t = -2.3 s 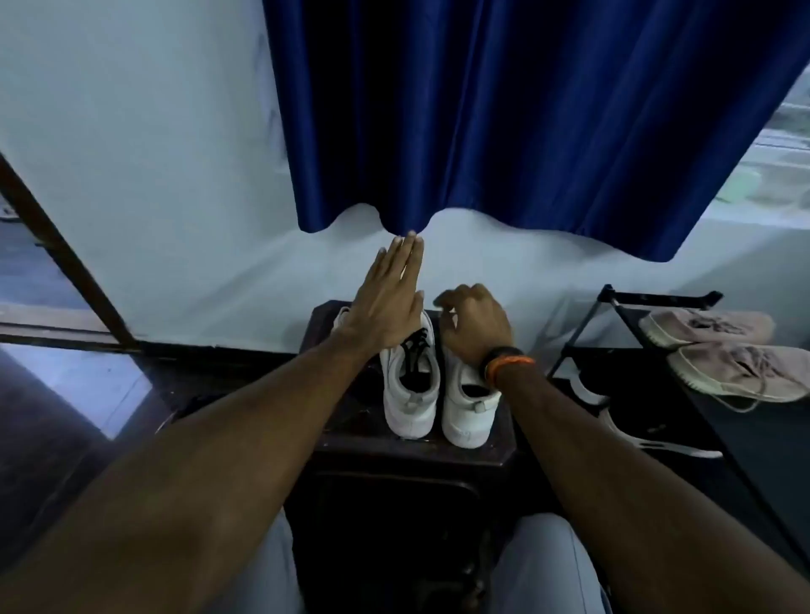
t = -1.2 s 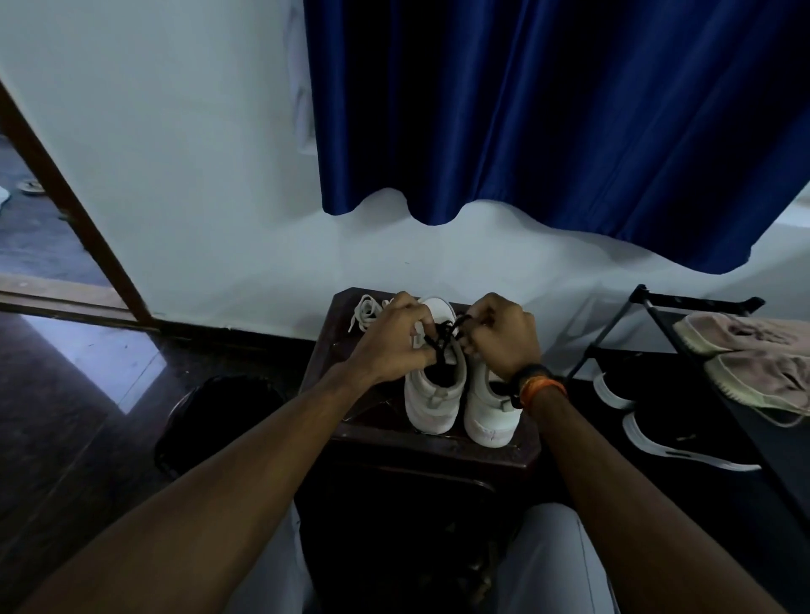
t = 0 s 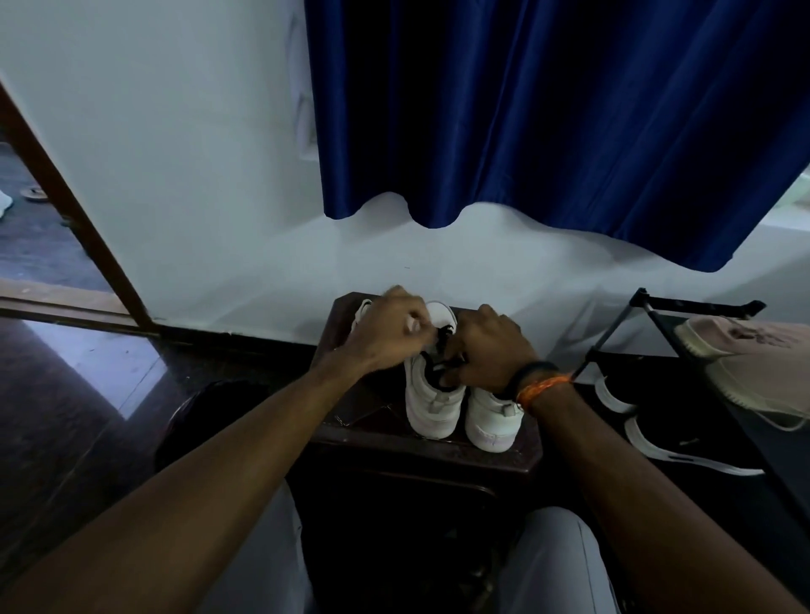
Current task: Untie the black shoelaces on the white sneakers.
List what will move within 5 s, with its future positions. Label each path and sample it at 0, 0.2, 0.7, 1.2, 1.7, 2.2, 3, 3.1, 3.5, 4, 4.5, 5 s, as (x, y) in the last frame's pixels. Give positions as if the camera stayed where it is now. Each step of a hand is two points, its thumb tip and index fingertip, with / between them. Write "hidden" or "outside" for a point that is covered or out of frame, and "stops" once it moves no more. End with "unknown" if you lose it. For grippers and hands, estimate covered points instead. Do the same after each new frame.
black shoelace: (440, 344) (443, 345) (434, 340) (435, 347) (437, 361) (437, 366) (441, 346) (445, 347) (444, 342) (430, 339) stops
left hand: (428, 333)/(425, 329) (439, 373)/(432, 360) (381, 362)/(380, 362) (426, 347)/(411, 351) (435, 393)/(419, 371) (402, 420)/(402, 388) (422, 354)/(408, 360) (445, 351)/(415, 358) (432, 346)/(420, 343) (408, 346)/(403, 344) (410, 343)/(403, 344) (413, 356)/(406, 354)
right hand: (439, 375)/(442, 355) (447, 357)/(448, 353) (469, 385)/(498, 383) (430, 393)/(449, 394) (485, 419)/(485, 405) (493, 403)/(480, 397) (505, 415)/(481, 430) (472, 407)/(461, 409) (439, 400)/(459, 397) (446, 345)/(444, 342) (430, 348)/(425, 335) (439, 340)/(438, 338)

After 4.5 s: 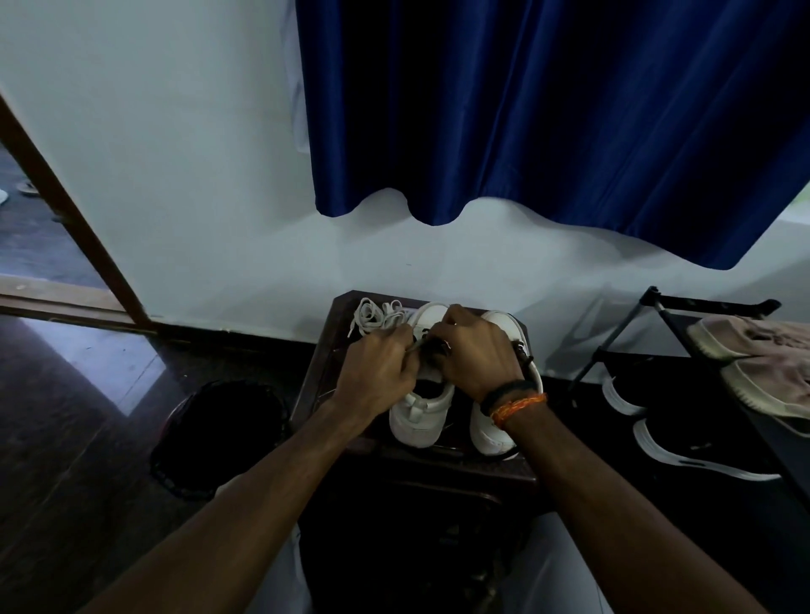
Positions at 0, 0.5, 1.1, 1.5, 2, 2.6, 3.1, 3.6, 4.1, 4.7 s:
left hand: (413, 346)/(406, 346) (416, 359)/(409, 357) (427, 354)/(447, 330) (420, 348)/(435, 346) (438, 360)/(442, 349) (424, 344)/(428, 325) (404, 330)/(406, 332) (428, 367)/(440, 349) (387, 332)/(391, 331) (418, 372)/(427, 368)
right hand: (434, 350)/(429, 337) (443, 343)/(442, 340) (450, 352)/(439, 348) (450, 354)/(459, 358) (456, 350)/(464, 353) (453, 350)/(470, 362) (457, 353)/(474, 369) (451, 353)/(467, 376) (447, 353)/(466, 378) (449, 360)/(464, 382)

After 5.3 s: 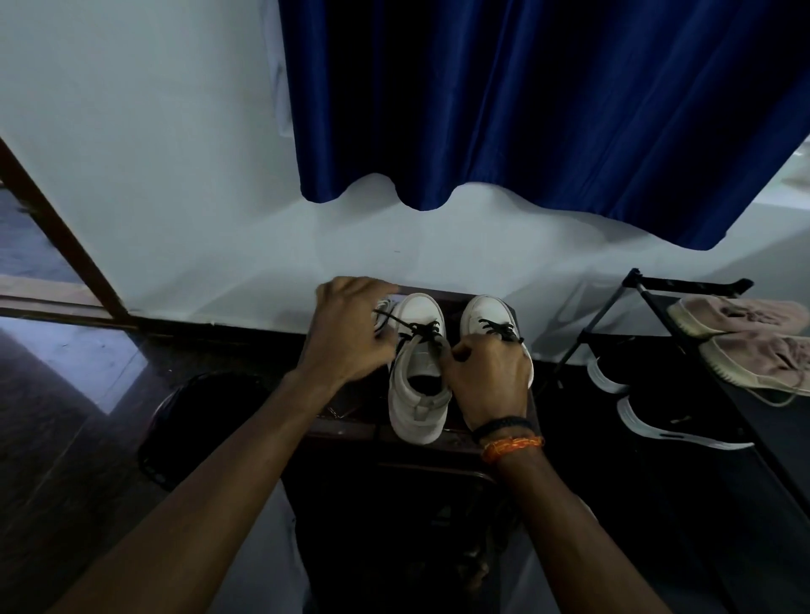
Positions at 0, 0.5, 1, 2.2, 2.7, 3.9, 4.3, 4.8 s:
white sneaker: (419, 372) (422, 376) (418, 371) (416, 373) (415, 373) (409, 376) (404, 379) (402, 380)
black shoelace: (415, 330) (436, 334) (410, 334) (413, 338) (426, 332) (416, 335) stops
left hand: (390, 331)/(397, 299) (416, 350)/(425, 349) (331, 317)/(333, 315) (409, 345)/(393, 354) (406, 343)/(386, 356) (398, 338)/(385, 348) (401, 340)/(389, 345) (388, 345)/(379, 352)
right hand: (443, 339)/(457, 363) (445, 340)/(457, 357) (447, 336)/(462, 360) (423, 346)/(422, 339) (436, 340)/(429, 323) (437, 334)/(434, 334) (419, 346)/(412, 324) (467, 330)/(464, 329)

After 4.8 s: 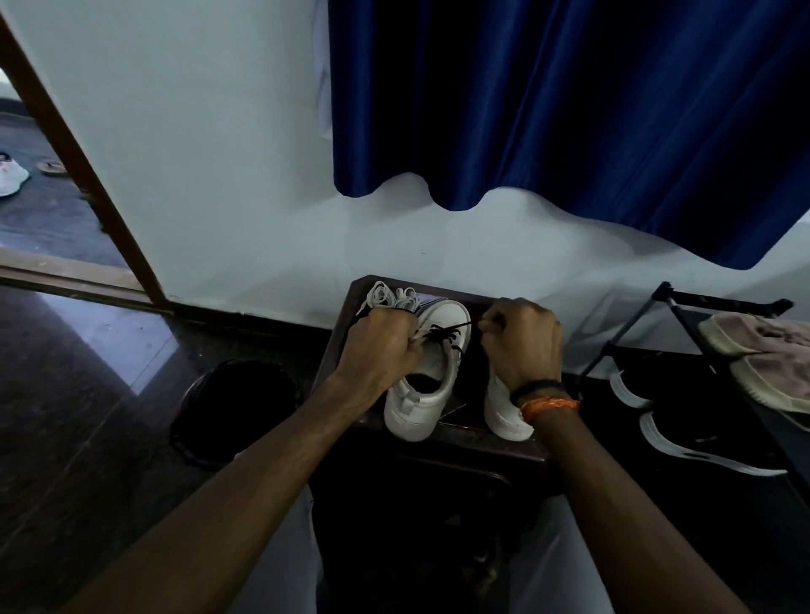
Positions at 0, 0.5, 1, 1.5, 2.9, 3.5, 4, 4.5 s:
black shoelace: (443, 333) (430, 334) (442, 335) (431, 337) (424, 343) (441, 341) (435, 339) (428, 338)
right hand: (491, 330)/(488, 328) (441, 348)/(441, 346) (480, 332)/(474, 318) (443, 338)/(448, 339) (424, 355)/(426, 343) (495, 306)/(499, 317) (444, 335)/(439, 323) (432, 344)/(424, 335)

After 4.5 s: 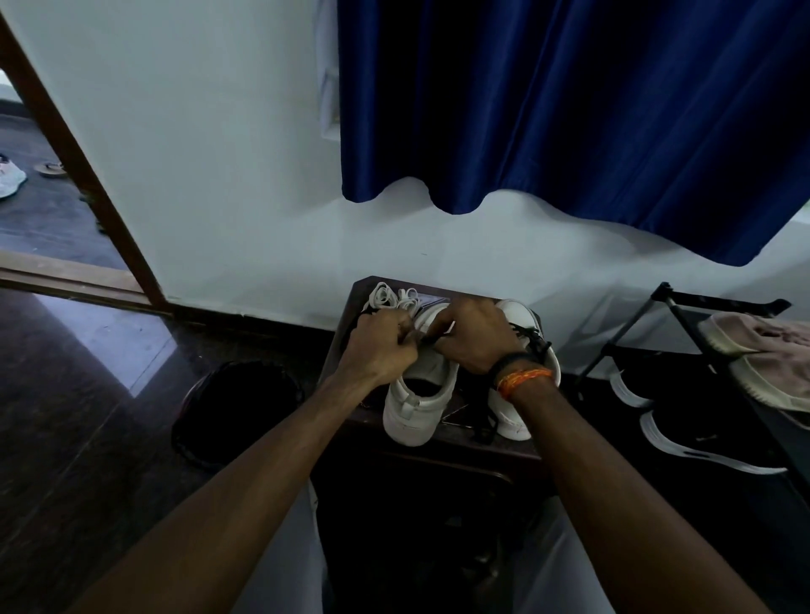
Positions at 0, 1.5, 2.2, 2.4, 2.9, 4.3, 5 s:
right hand: (436, 344)/(428, 335) (444, 335)/(450, 332) (440, 304)/(444, 333) (414, 332)/(435, 344) (471, 309)/(461, 307) (433, 330)/(438, 334) (426, 338)/(427, 332)

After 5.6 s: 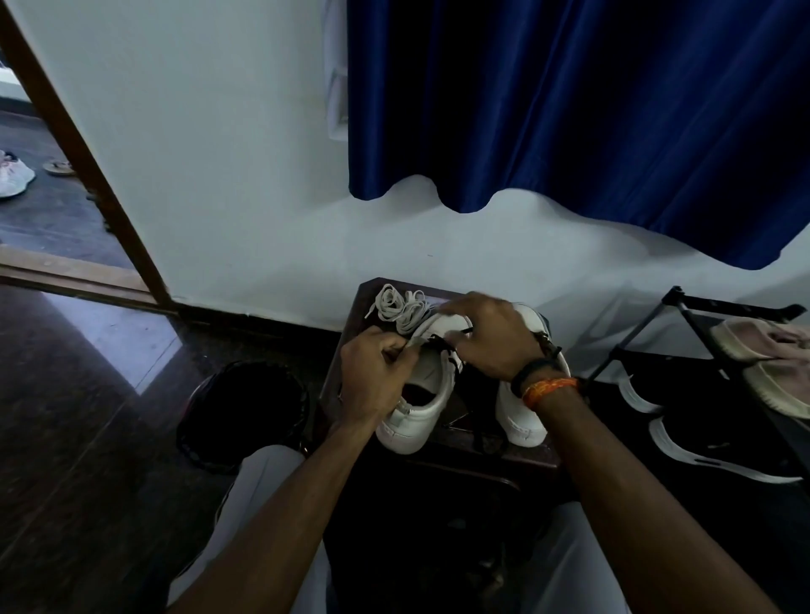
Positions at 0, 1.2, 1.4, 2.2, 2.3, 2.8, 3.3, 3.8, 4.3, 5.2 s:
black shoelace: (443, 344) (424, 340) (425, 343) (441, 343) (439, 342) (448, 344) (444, 340) (452, 342) (448, 337) (445, 339)
left hand: (418, 342)/(414, 353) (413, 336)/(404, 355) (412, 335)/(403, 355) (417, 347)/(429, 336) (415, 347)/(428, 336) (429, 345)/(428, 340) (418, 332)/(434, 331) (426, 342)/(434, 340) (422, 323)/(432, 317) (446, 328)/(445, 326)
right hand: (451, 338)/(439, 319) (430, 340)/(429, 332) (432, 342)/(433, 341) (463, 361)/(464, 366) (442, 371)/(448, 379) (450, 368)/(457, 383) (466, 359)/(464, 363) (467, 362)/(468, 337) (465, 363)/(463, 333) (449, 349)/(469, 354)

